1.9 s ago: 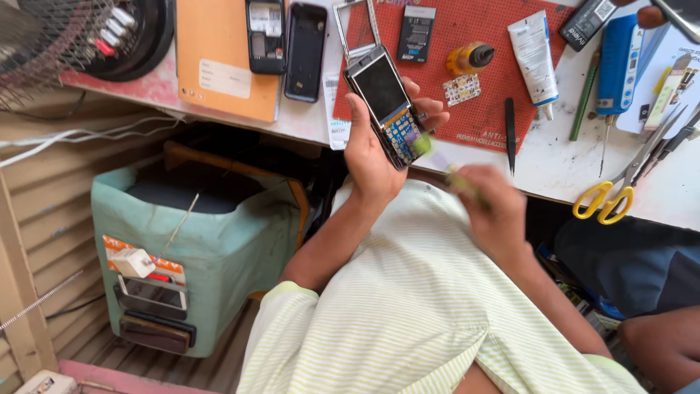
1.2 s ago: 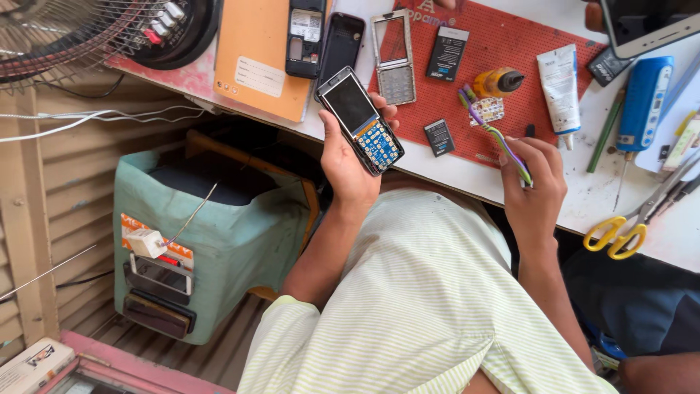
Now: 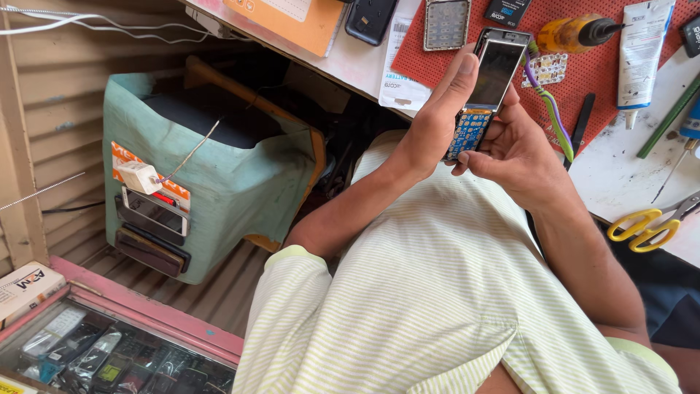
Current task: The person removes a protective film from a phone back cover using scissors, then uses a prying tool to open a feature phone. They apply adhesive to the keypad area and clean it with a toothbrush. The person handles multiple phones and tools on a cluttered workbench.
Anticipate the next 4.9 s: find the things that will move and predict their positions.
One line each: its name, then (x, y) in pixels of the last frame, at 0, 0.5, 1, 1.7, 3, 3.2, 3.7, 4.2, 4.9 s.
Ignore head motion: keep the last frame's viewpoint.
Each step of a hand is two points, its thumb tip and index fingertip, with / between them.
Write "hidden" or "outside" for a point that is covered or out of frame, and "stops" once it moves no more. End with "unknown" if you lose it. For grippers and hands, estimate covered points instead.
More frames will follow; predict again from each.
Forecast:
feature phone with exposed blue keypad board: (486, 96) (489, 99) (449, 57) (459, 58) (479, 69) (469, 67) (450, 58) (453, 57) (466, 60)
yellow squeeze bottle with black nozzle: (574, 35) (574, 35) (574, 35) (574, 35) (574, 35) (574, 35) (574, 35) (574, 35) (572, 159)
left hand: (465, 61)/(502, 68) (468, 60)/(504, 76) (417, 18)/(475, 36) (422, 22)/(479, 20) (448, 43)/(486, 18) (436, 38)/(488, 29) (411, 20)/(470, 16) (412, 17)/(471, 13) (429, 15)/(495, 27)
right hand: (463, 157)/(475, 80) (464, 154)/(469, 103) (507, 113)/(504, 99) (479, 110)/(500, 75) (474, 105)/(501, 72) (495, 103)/(508, 80) (508, 133)/(527, 117) (547, 82)/(614, 62) (530, 163)/(601, 144)

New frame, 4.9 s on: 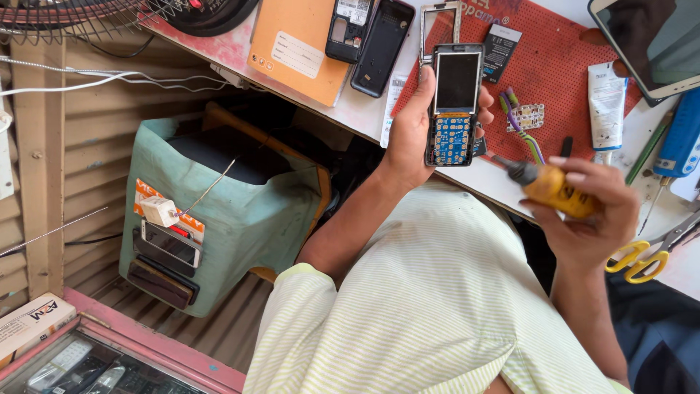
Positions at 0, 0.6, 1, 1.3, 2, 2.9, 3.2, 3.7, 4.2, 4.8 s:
feature phone with exposed blue keypad board: (455, 106) (471, 109) (472, 109) (470, 110) (449, 110) (449, 107) (461, 113) (464, 117) (470, 125) (465, 126)
green and purple toothbrush: (525, 136) (525, 136) (525, 136) (525, 136) (525, 136) (542, 169) (499, 186) (490, 186) (504, 184) (522, 175)
yellow squeeze bottle with black nozzle: (552, 188) (524, 201) (522, 201) (520, 200) (577, 139) (570, 128) stops
left hand: (422, 71)/(478, 80) (441, 71)/(497, 100) (442, 73)/(498, 102) (440, 74)/(498, 99) (418, 74)/(474, 84) (417, 72)/(472, 82) (432, 79)/(483, 92) (438, 80)/(487, 99) (442, 83)/(497, 113) (432, 79)/(487, 106)
right hand: (519, 194)/(578, 176) (499, 211)/(541, 194) (498, 213)/(537, 197) (497, 214)/(536, 196) (546, 134)/(614, 122) (546, 179)/(549, 168) (533, 206)/(518, 190) (533, 201)/(514, 185) (533, 195)/(515, 180) (538, 198)/(521, 179)

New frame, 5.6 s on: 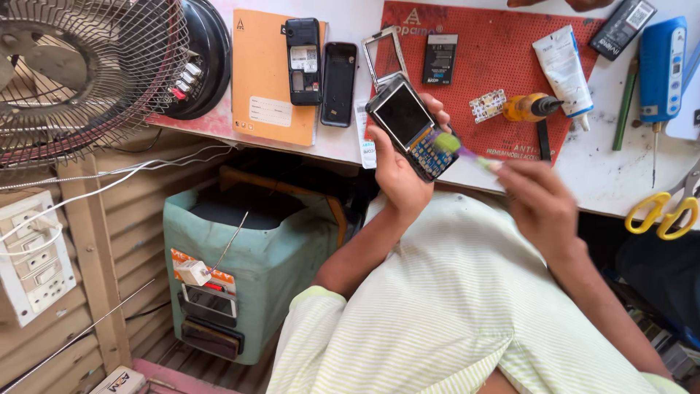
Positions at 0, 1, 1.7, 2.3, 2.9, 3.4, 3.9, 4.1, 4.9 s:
feature phone with exposed blue keypad board: (412, 129) (410, 128) (391, 129) (378, 132) (432, 130) (438, 109) (447, 115) (446, 132) (439, 162)
green and purple toothbrush: (488, 164) (483, 163) (467, 180) (481, 133) (480, 119) stops
left hand: (364, 128)/(418, 99) (363, 130)/(404, 94) (345, 127)/(388, 96) (332, 125)/(375, 98) (392, 116)/(453, 106) (447, 155)/(414, 91) (447, 159)/(417, 96) (445, 180)/(417, 108) (435, 233)/(408, 143)
right hand: (512, 180)/(500, 164) (494, 188)/(484, 168) (496, 198)/(482, 182) (497, 172)/(502, 148) (451, 163)/(454, 121) (457, 145)/(461, 108) (463, 152)/(469, 115) (475, 164)/(470, 131) (482, 201)/(467, 165)

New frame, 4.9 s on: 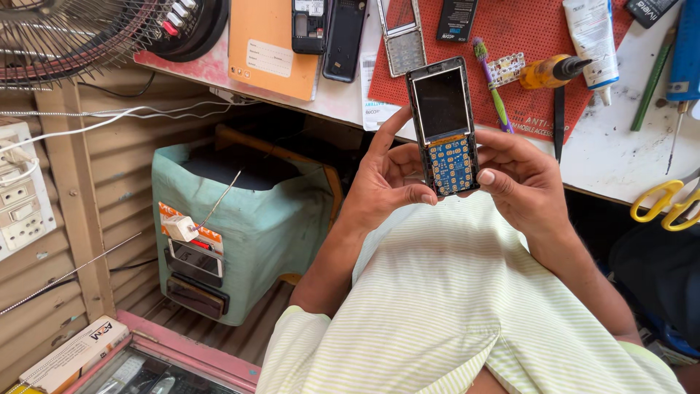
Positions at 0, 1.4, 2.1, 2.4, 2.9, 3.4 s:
feature phone with exposed blue keypad board: (445, 128) (459, 94) (448, 85) (451, 90) (447, 97) (428, 72)
left hand: (432, 202)/(413, 106) (435, 147)/(427, 70) (430, 126)/(418, 64) (428, 117)/(424, 71) (423, 110)/(415, 65) (428, 129)/(374, 21)
right hand: (485, 174)/(474, 135) (498, 147)/(490, 107) (486, 129)/(484, 90) (492, 123)/(488, 82) (491, 113)/(485, 75) (465, 130)/(486, 84)

